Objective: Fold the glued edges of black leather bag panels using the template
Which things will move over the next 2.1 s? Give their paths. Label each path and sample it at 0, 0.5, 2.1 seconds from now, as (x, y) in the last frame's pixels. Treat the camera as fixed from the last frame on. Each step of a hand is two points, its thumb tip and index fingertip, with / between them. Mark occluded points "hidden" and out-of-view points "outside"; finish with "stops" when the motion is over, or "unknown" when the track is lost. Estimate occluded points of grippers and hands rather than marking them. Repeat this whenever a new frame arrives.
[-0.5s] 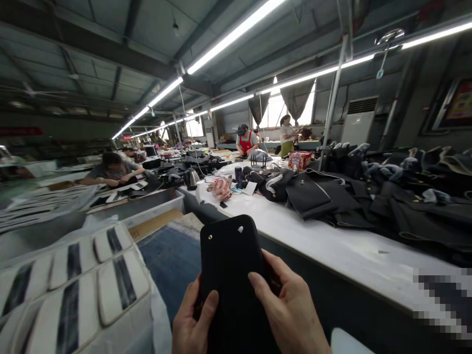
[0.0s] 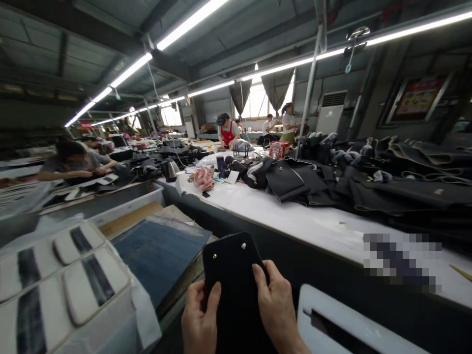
stack of black leather panels with metal studs: (236, 297) (269, 321) (220, 339)
left hand: (219, 285)/(212, 282) (247, 304)/(245, 306) outside/(198, 314)
right hand: (256, 263)/(255, 276) (289, 282)/(288, 296) (251, 306)/(245, 301)

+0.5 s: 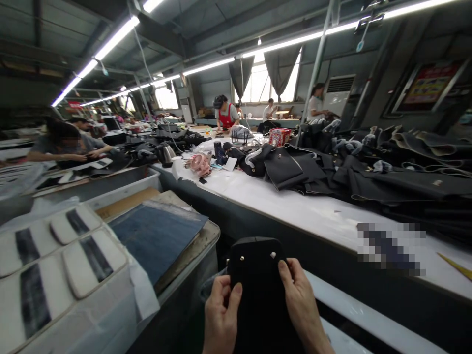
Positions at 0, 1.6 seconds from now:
stack of black leather panels with metal studs: (260, 300) (212, 316)
left hand: (239, 285)/(237, 286) (185, 331)/(191, 294)
right hand: (280, 265)/(279, 277) (243, 286)/(238, 282)

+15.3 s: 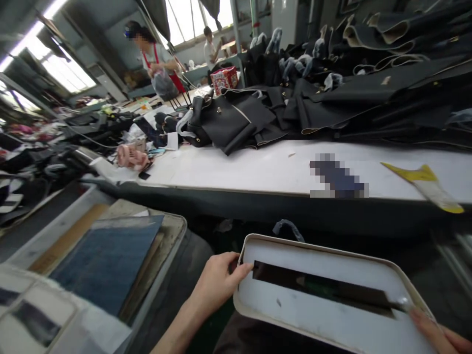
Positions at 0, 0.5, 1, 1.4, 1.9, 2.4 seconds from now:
white slotted template: (324, 292) (306, 290) (302, 293) (302, 292) (306, 291) (306, 295)

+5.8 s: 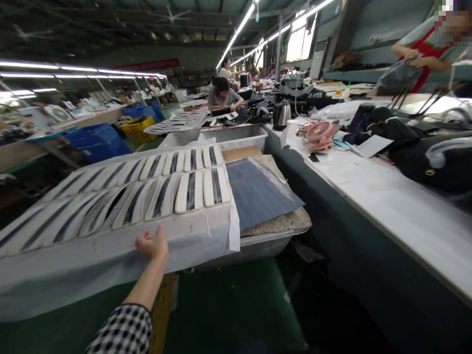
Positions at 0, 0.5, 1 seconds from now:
board with rows of glued cream panels: (125, 202) (118, 207) (110, 213)

